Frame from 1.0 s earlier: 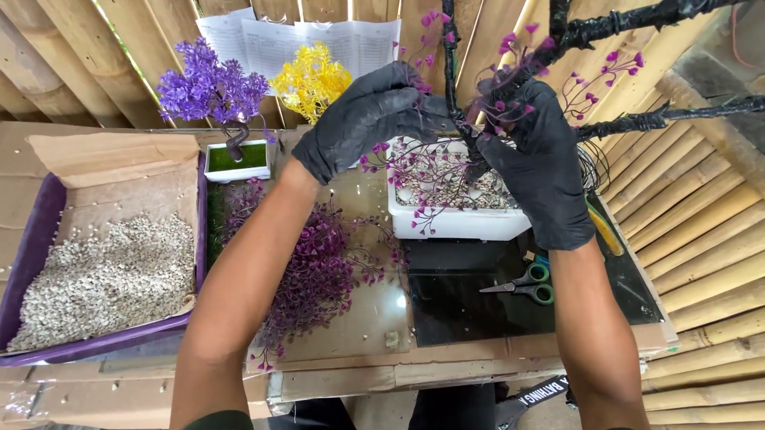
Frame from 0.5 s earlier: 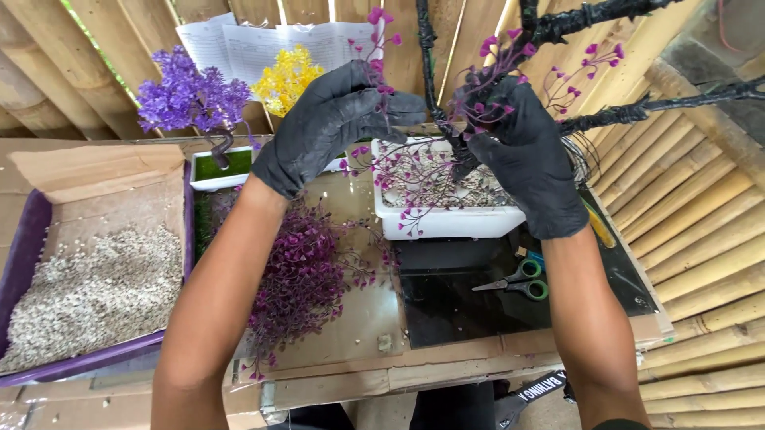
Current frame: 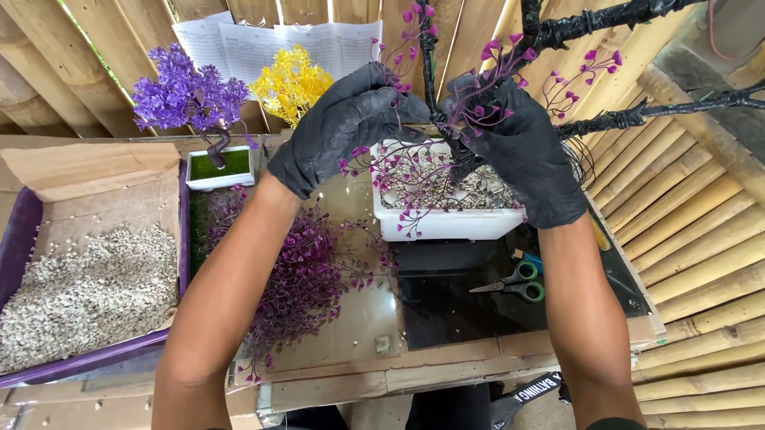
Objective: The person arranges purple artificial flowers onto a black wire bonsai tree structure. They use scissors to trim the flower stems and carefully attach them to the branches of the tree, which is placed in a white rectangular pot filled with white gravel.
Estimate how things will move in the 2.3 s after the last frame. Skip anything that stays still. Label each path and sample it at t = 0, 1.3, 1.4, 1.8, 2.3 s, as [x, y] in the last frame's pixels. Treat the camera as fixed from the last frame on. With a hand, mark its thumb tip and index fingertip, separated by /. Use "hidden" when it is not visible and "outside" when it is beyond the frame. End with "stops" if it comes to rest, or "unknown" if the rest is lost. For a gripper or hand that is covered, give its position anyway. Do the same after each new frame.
purple artificial flower sprig: [404, 54] [373, 57] [366, 43] [400, 23] [412, 16]
left hand: [386, 97]/[403, 91] [374, 81]/[377, 84] [365, 66]/[368, 73] [395, 26]/[403, 37] [402, 13]/[411, 25]
right hand: [456, 122]/[458, 88] [469, 115]/[477, 62] [471, 119]/[485, 64] [459, 106]/[477, 49] [471, 98]/[478, 41]

